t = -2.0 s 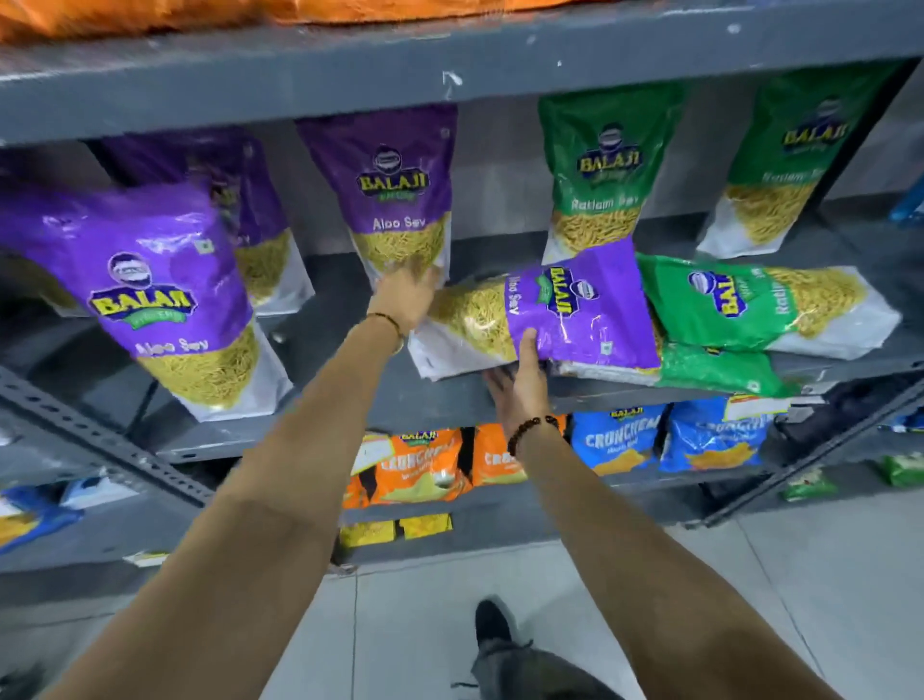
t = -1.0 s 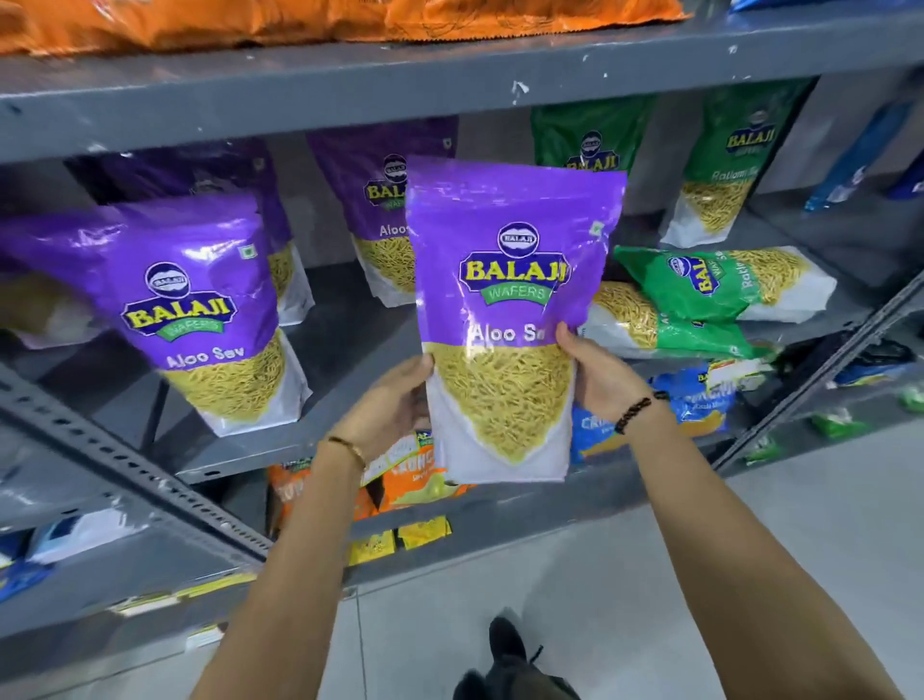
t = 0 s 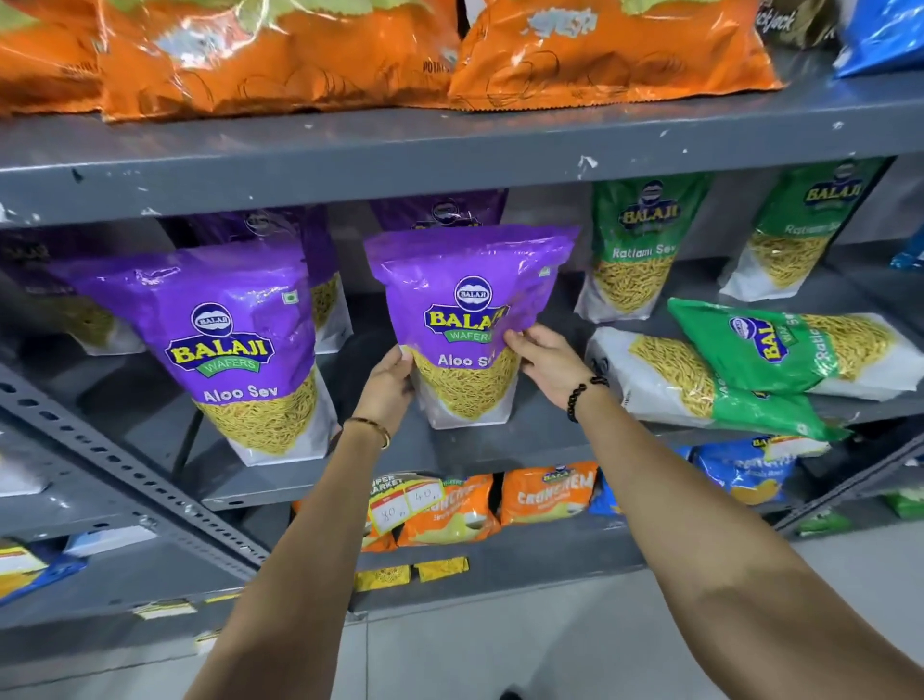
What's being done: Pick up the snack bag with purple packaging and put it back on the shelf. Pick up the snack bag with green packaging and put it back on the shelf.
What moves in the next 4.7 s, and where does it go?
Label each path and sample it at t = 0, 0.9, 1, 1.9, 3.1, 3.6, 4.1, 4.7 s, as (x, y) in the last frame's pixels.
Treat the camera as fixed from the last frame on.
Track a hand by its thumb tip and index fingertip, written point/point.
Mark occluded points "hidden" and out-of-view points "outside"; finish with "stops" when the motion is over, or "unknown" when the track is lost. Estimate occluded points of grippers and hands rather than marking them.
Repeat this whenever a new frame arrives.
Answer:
purple Balaji Aloo Sev bag: (465, 326) (434, 334) stops
green Balaji Ratlami Sev bag: (794, 351) (785, 351) (779, 346) (740, 348) outside (892, 268) (923, 271) (923, 271)
left hand: (412, 356)/(426, 343) (737, 396)/(756, 408) (801, 391)/(830, 410) (821, 342)/(792, 368) (908, 286)/(922, 292) (874, 248)/(869, 260) (760, 317)/(734, 319) (672, 348)/(619, 356)
right hand: (504, 339)/(494, 328) (841, 337)/(857, 337) (876, 324)/(875, 317) (872, 328)/(859, 329) outside outside (918, 326)/(895, 337) (815, 389)/(776, 410)

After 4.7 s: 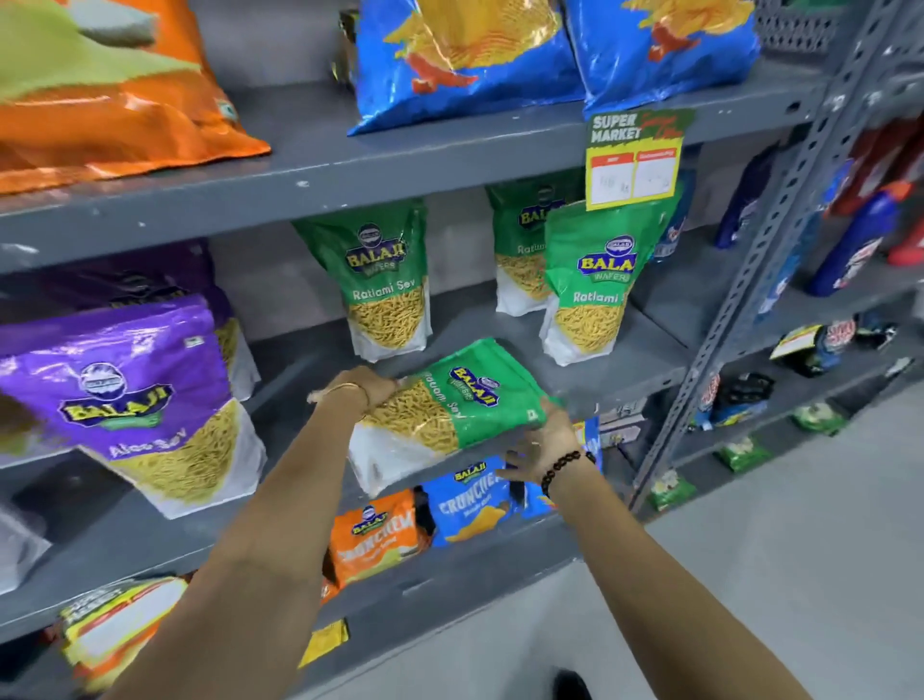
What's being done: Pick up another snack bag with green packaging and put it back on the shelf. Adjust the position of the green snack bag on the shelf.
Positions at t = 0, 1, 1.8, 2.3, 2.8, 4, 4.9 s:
green Balaji Ratlami Sev bag: (445, 411) (417, 401) (408, 327) (406, 316) (423, 322) stops
left hand: (411, 380)/(377, 395) (395, 483)/(406, 453) (382, 387)/(371, 379) (368, 392)/(379, 391) (397, 406)/(399, 405) (488, 428)/(468, 419) (562, 375)/(537, 368)
right hand: (532, 396)/(506, 421) (486, 351)/(506, 362) (454, 320)/(446, 304) (448, 404)/(436, 371) (456, 409)/(454, 380) (596, 376)/(611, 365) (587, 352)/(606, 315)

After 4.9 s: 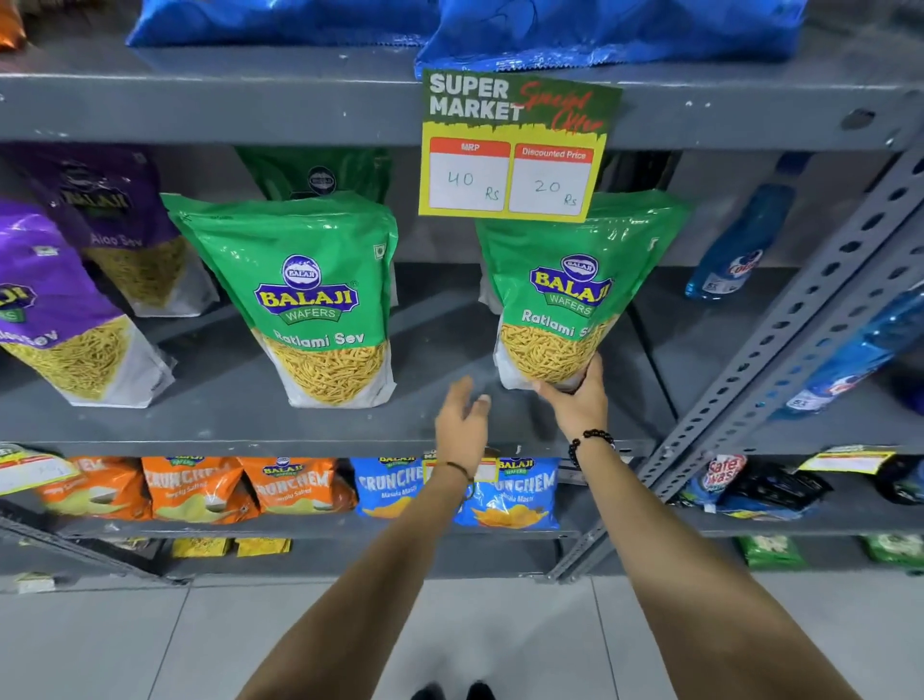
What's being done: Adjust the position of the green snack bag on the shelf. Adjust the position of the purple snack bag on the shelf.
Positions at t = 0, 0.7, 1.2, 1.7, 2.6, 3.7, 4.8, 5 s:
green Balaji Ratlami Sev bag: (563, 296) (566, 311) (566, 311) (565, 310) (573, 342) stops
left hand: (484, 400)/(469, 382) (493, 420)/(501, 389) (497, 427)/(500, 385) (499, 429)/(502, 385) (351, 427)/(354, 436) (304, 386)/(288, 390) (17, 391)/(26, 372) (41, 376)/(45, 353)
right hand: (532, 382)/(581, 346) (565, 404)/(582, 366) (565, 402)/(574, 376) (565, 404)/(577, 378) (503, 433)/(517, 427) (358, 393)/(392, 371) (110, 410)/(163, 383) (96, 382)/(172, 354)

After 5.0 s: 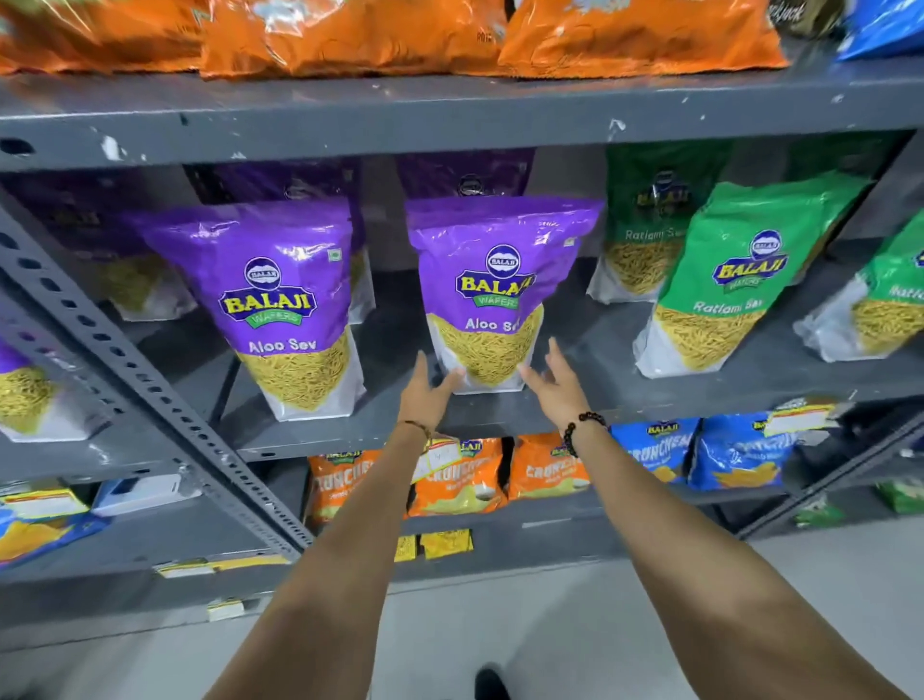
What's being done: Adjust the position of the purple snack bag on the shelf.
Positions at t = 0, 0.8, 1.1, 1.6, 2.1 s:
left hand: (460, 365)/(421, 350) (469, 374)/(450, 364) (412, 404)/(392, 405) (359, 397)/(265, 404) (356, 394)/(270, 401)
right hand: (518, 365)/(551, 339) (516, 373)/(529, 341) (504, 393)/(544, 370) stops

